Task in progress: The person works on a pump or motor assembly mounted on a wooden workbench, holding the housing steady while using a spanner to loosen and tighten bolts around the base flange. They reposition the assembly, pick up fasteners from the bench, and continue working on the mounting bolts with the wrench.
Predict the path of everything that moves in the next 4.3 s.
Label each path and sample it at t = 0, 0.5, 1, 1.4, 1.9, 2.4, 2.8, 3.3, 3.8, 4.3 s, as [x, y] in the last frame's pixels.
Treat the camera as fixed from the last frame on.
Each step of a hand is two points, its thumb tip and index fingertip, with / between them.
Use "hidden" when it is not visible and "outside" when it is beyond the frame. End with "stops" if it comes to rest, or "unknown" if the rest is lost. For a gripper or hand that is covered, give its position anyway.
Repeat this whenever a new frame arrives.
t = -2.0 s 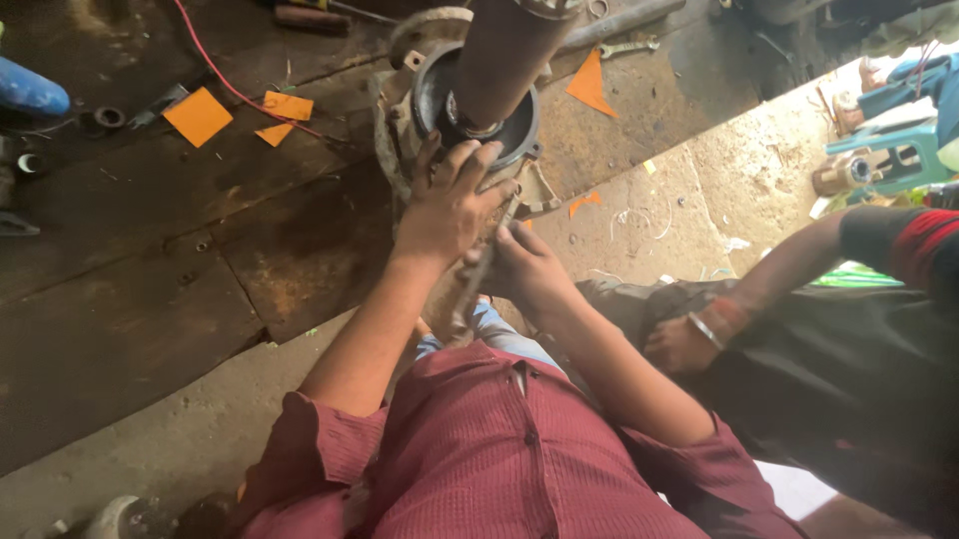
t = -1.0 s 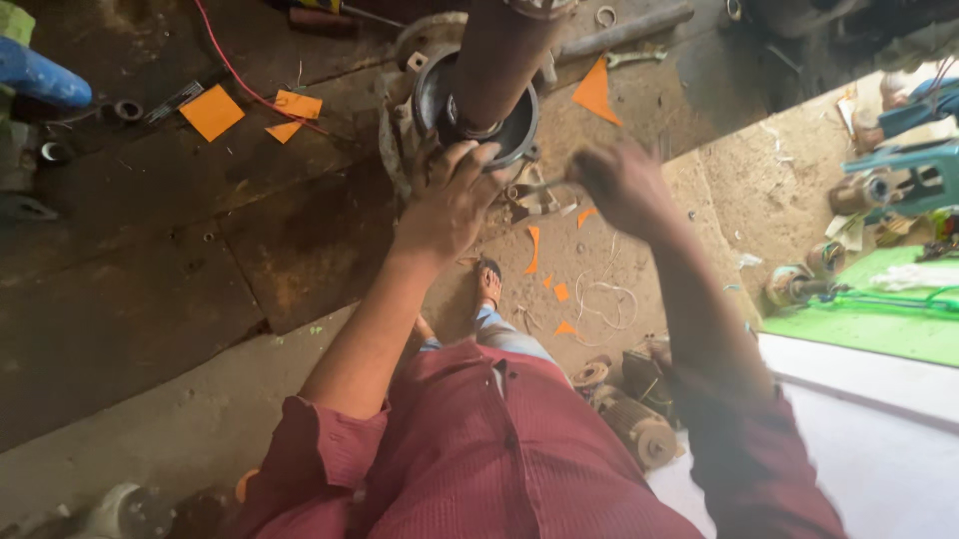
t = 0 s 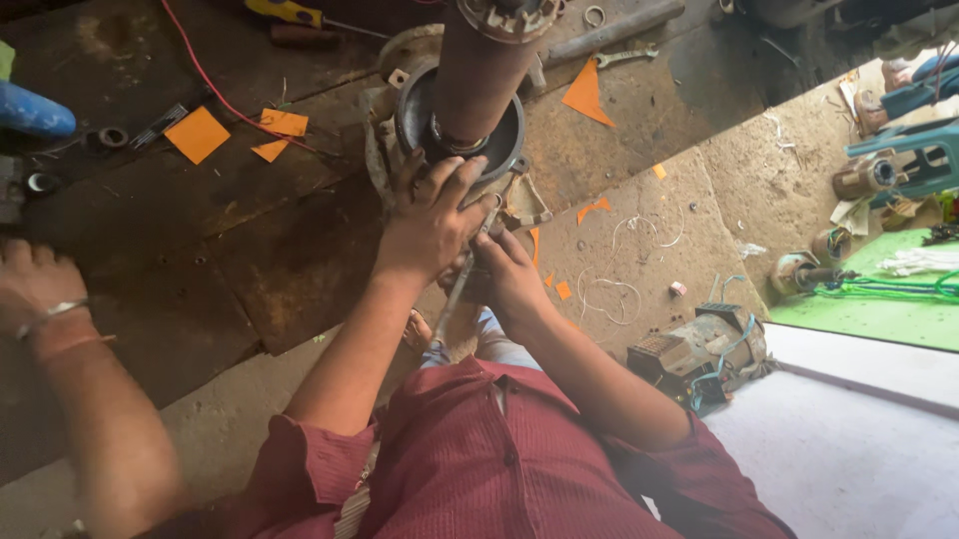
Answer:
steel ring spanner: [468, 273] [574, 159] [596, 256] [585, 226] [573, 145] [566, 155] [567, 162] [571, 170] [577, 172] [581, 176]
pump housing with upright rotor shaft: [460, 132] [464, 121] [462, 123] [465, 119] [460, 85] [462, 83] [460, 84] [471, 100] stops
left hand: [477, 220]/[488, 200] [491, 206]/[493, 186] [507, 202]/[512, 177] [512, 193]/[537, 150] [510, 184]/[528, 157] [518, 167]/[544, 135] [499, 183]/[523, 155] [511, 172]/[545, 131] [508, 170]/[534, 130] [504, 187]/[540, 145]
right hand: [484, 243]/[474, 240] [546, 152]/[553, 159] [585, 238]/[569, 254] [580, 209]/[563, 223] [570, 129]/[567, 156] [563, 144]/[563, 160] [563, 151]/[561, 157] [565, 161]/[560, 162] [568, 166]/[570, 175] [575, 170]/[575, 179]

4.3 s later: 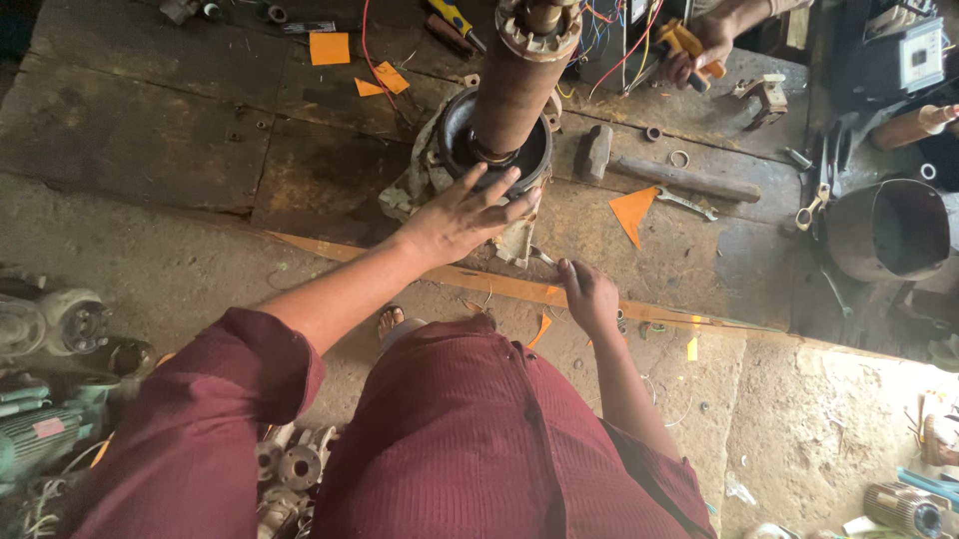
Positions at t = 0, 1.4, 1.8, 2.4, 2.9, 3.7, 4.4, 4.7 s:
steel ring spanner: [566, 269] [561, 263] [564, 271] [561, 273] [564, 280] [557, 283] [568, 278] [569, 318]
left hand: [487, 226]/[533, 210] [492, 220]/[530, 205] [495, 232]/[513, 212] [486, 233]/[511, 220] [476, 237]/[503, 228] [462, 232]/[476, 229] [360, 200]/[347, 195] [242, 132]/[220, 125]
right hand: [561, 259]/[562, 271] [560, 258]/[561, 265] [557, 262]/[559, 272] [556, 262]/[562, 276] [557, 270]/[561, 271] [551, 271]/[559, 284] [566, 271]/[565, 278] [570, 310]/[557, 322]

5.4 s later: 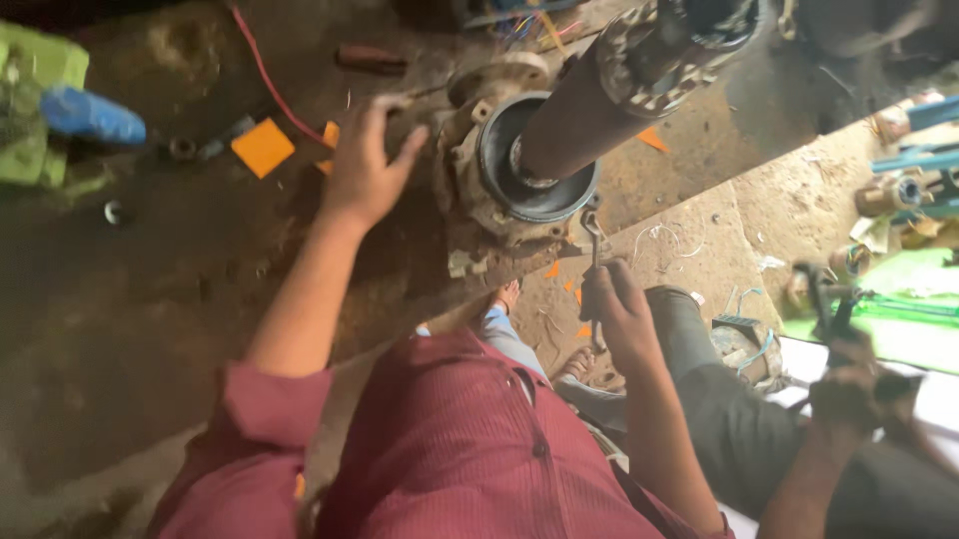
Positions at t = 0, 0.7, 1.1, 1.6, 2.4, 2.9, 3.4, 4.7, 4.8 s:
steel ring spanner: [596, 281] [584, 252] [587, 120] [611, 245] [525, 248] [540, 247] [551, 235] [652, 136] [626, 192]
pump housing with upright rotor shaft: [541, 157] [520, 177] [511, 151] [522, 137] [519, 148] [520, 141] [517, 144] [517, 129] [520, 131]
left hand: [425, 131]/[403, 101] [471, 93]/[446, 72] [413, 168]/[370, 146] [433, 123]/[382, 106] [431, 130]/[398, 102] [418, 126]/[382, 107] [414, 122]/[399, 111] [424, 123]/[395, 110] [424, 127]/[395, 114]
right hand: [594, 271]/[585, 274] [565, 253]/[577, 242] [566, 111]/[570, 81] [618, 203]/[600, 213] [552, 209]/[538, 213] [573, 207]/[547, 234] [576, 198]/[560, 250] [658, 142]/[654, 148] [637, 183]/[622, 177]

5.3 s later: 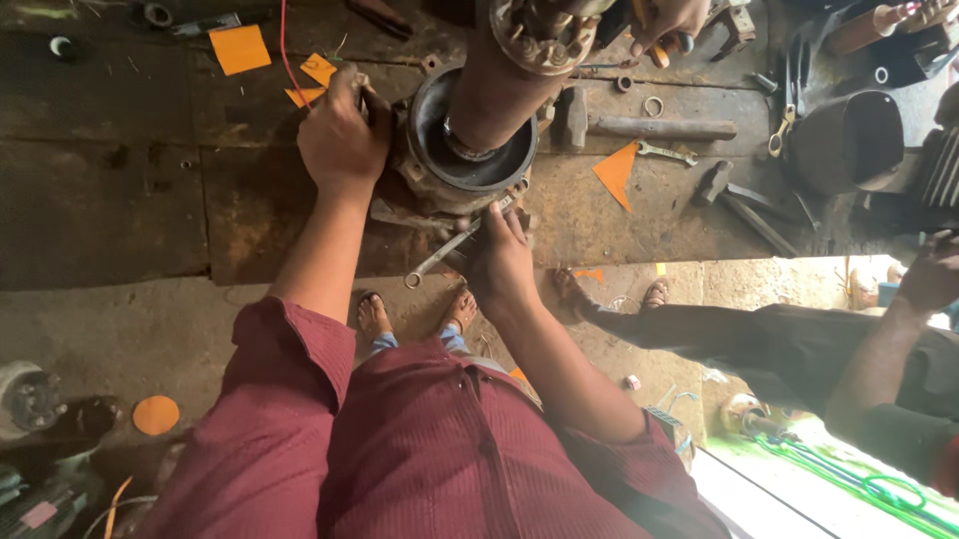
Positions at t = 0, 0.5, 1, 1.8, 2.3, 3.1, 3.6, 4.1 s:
steel ring spanner: [457, 243] [540, 236] [556, 243] [454, 230] [568, 203] [595, 200] [467, 232] [455, 222]
right hand: [495, 209]/[481, 202] [534, 223]/[523, 231] [557, 228]/[538, 237] [497, 198]/[476, 196] [554, 201]/[553, 202] [593, 195]/[581, 209] [506, 197]/[488, 194] [502, 191]/[484, 188]

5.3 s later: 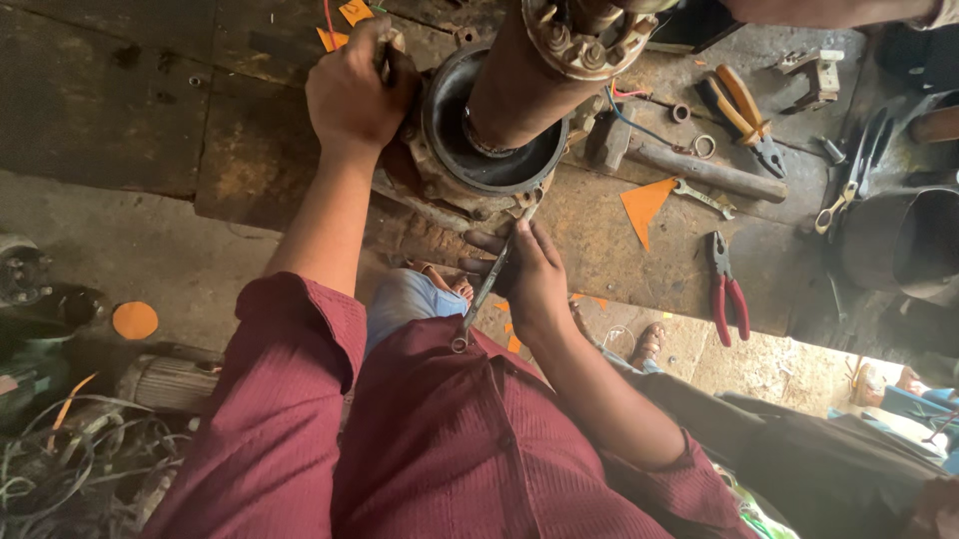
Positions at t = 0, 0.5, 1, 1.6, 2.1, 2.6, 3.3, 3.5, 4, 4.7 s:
steel ring spanner: [498, 269] [576, 236] [605, 187] [572, 247] [513, 269] [613, 153] [522, 278] [485, 261] [481, 262] [615, 145]
right hand: [526, 221]/[505, 231] [548, 217]/[547, 201] [584, 189]/[586, 188] [578, 234]/[561, 246] [526, 234]/[520, 249] [576, 173]/[572, 147] [544, 230]/[524, 229] [526, 220]/[514, 213] [527, 209]/[508, 220] [582, 172]/[584, 159]

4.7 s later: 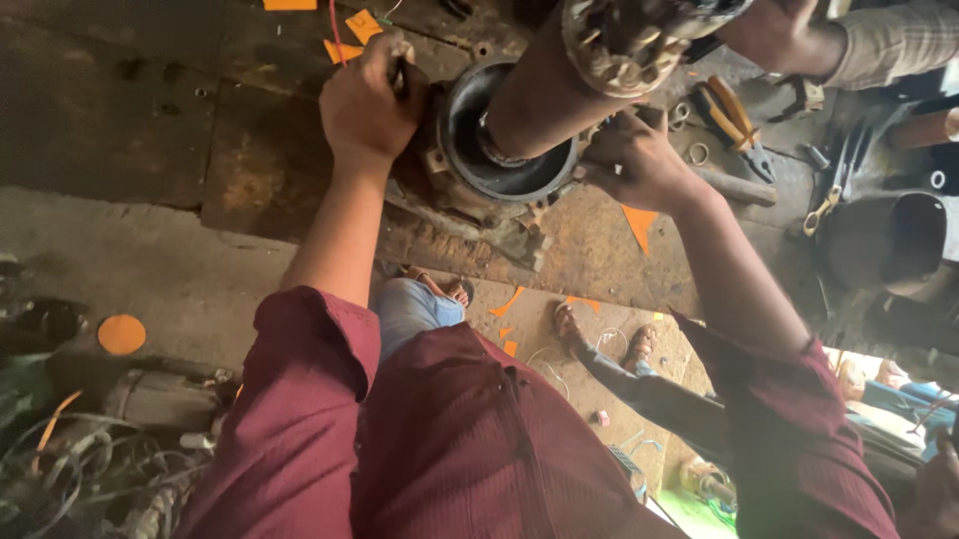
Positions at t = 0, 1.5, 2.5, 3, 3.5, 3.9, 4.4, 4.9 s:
steel ring spanner: [617, 153] [608, 224] [491, 270] [604, 199] [532, 276] [522, 287] [616, 160] [631, 216]
right hand: [586, 179]/[587, 167] [579, 222]/[567, 223] [537, 221]/[521, 218] [594, 215]/[585, 210] [558, 223]/[539, 231] [542, 226]/[527, 235] [578, 188]/[574, 182] [624, 207]/[615, 211]

